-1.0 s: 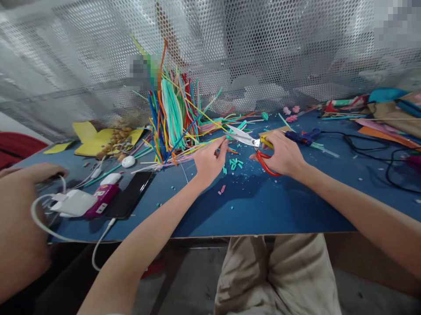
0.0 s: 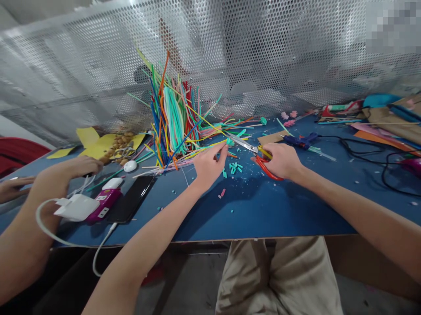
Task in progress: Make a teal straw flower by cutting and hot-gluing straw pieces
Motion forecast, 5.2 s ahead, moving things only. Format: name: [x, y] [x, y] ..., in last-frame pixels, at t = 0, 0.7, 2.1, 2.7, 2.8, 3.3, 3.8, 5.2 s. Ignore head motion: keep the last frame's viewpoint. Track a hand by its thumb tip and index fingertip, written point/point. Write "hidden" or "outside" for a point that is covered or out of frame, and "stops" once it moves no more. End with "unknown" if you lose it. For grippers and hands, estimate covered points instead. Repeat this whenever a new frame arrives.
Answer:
scissors with red and yellow handles: [257, 151] [260, 147] [255, 149] [255, 150] [255, 150] [264, 141] [263, 157] [264, 160]
teal pipe-cleaner flower: [230, 142] [231, 141] [232, 143] [232, 142] [232, 142] [233, 141] [234, 144] [240, 156]
left hand: [227, 148]/[227, 145] [227, 147]/[226, 145] [224, 150]/[228, 144] [225, 149]/[228, 144] [225, 149]/[228, 144] [226, 149]/[227, 143] [227, 150]/[227, 148] [235, 159]/[235, 157]
right hand: [257, 158]/[268, 160] [261, 154]/[271, 159] [250, 161]/[266, 156] [250, 162]/[268, 159] [250, 161]/[268, 160] [258, 149]/[273, 156] [270, 164]/[278, 163] [257, 157]/[258, 163]

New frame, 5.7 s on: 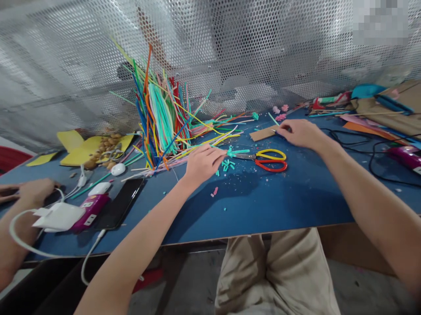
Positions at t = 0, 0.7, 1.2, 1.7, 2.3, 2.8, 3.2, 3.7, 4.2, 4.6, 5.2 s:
teal pipe-cleaner flower: [231, 153] [229, 148] [230, 150] [229, 148] [230, 148] [230, 148] [230, 148] [230, 148] [230, 147] [225, 144] [219, 141]
dark blue hot glue gun: [289, 130] [301, 108] [274, 117] [266, 142] [262, 148] [262, 148] [261, 148] [262, 147] [270, 134] [290, 131] [282, 137]
left hand: [225, 157]/[226, 155] [223, 153]/[224, 150] [224, 153]/[226, 149] [221, 151]/[224, 148] [223, 153]/[225, 149] [223, 152]/[225, 149] [221, 153]/[225, 149] [221, 153]/[225, 149] [221, 152]/[224, 149] [219, 148]/[219, 144] [215, 145]/[215, 144]
right hand: [282, 133]/[279, 132] [299, 120]/[301, 107] [263, 129]/[266, 133] [259, 151]/[264, 148] [253, 156]/[264, 154] [252, 156]/[263, 153] [252, 157]/[263, 154] [252, 157]/[265, 154] [261, 141]/[275, 138] [293, 137]/[298, 125] [234, 163]/[236, 163]

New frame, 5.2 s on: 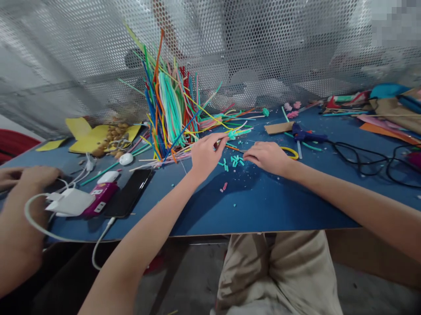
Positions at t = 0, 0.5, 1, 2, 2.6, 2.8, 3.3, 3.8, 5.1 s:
teal pipe-cleaner flower: [232, 135] [226, 132] [229, 135] [230, 135] [234, 138] [238, 141] [248, 144] [249, 148] [250, 149]
small teal pipe-cleaner piece: hidden hidden hidden [239, 159] [261, 129] [267, 128] [257, 141] [254, 147] hidden
left hand: [227, 139]/[227, 138] [222, 137]/[221, 135] [224, 139]/[223, 138] [225, 139]/[224, 138] [228, 141]/[227, 139] [232, 143]/[231, 142] [241, 149]/[241, 145] [242, 152]/[243, 148] [244, 154]/[245, 151]
right hand: [245, 159]/[246, 159] [239, 153]/[240, 153] [241, 151]/[240, 152] [239, 155]/[240, 157] [265, 129]/[259, 131] [270, 129]/[267, 126] [261, 141]/[260, 139] [259, 148]/[260, 143] [258, 150]/[263, 145]

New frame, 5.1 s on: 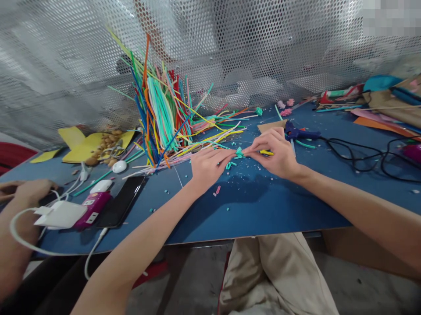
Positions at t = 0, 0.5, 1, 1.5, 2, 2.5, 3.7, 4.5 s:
scissors with red and yellow handles: [259, 155] [259, 155] [259, 155] [259, 155] [259, 155] [258, 154] [276, 115] [272, 126]
teal pipe-cleaner flower: [239, 152] [239, 152] [237, 148] stops
left hand: [234, 157]/[235, 154] [232, 155]/[234, 151] [230, 153]/[231, 150] [228, 152]/[229, 150] [228, 153]/[229, 150] [225, 151]/[226, 148] [227, 150]/[228, 148] [230, 151]/[230, 149]
right hand: [248, 152]/[252, 148] [249, 152]/[249, 143] [255, 146]/[251, 144] [253, 146]/[248, 145] [253, 152]/[254, 152] [267, 161]/[258, 149] [259, 132]/[262, 138] [257, 142]/[265, 144]

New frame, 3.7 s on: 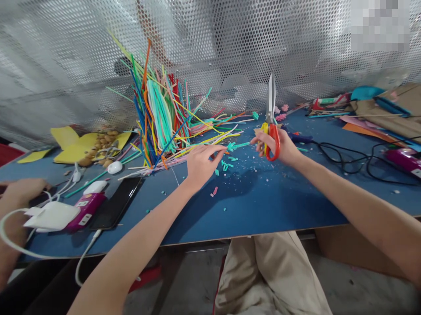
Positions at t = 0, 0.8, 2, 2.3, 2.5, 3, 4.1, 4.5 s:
scissors with red and yellow handles: [271, 120] [267, 130] [246, 148] [246, 148] [247, 147] [247, 147] [249, 146] [262, 132]
teal pipe-cleaner flower: [232, 147] [233, 149] [221, 140] stops
left hand: [225, 152]/[225, 150] [228, 153]/[228, 151] [217, 147]/[214, 149] [217, 147]/[214, 150] [217, 147]/[214, 150] [217, 147]/[213, 150] [218, 147]/[214, 151] [218, 146]/[216, 148]
right hand: [255, 135]/[258, 141] [253, 145]/[261, 146] [243, 159]/[258, 153] [244, 159]/[259, 153] [245, 157]/[257, 150] [244, 156]/[259, 150] [244, 155]/[262, 156] [259, 142]/[269, 146]

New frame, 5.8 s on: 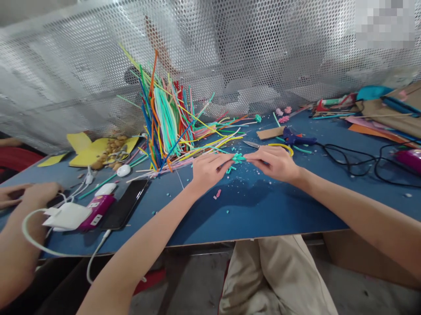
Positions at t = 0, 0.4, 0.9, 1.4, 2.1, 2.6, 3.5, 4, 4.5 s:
right hand: [251, 162]/[243, 160] [250, 156]/[246, 155] [249, 155]/[248, 157] [248, 156]/[249, 159] [248, 162]/[243, 148] [247, 158]/[244, 156] [246, 158]/[243, 160] [247, 158]/[245, 157] [248, 155]/[248, 158]

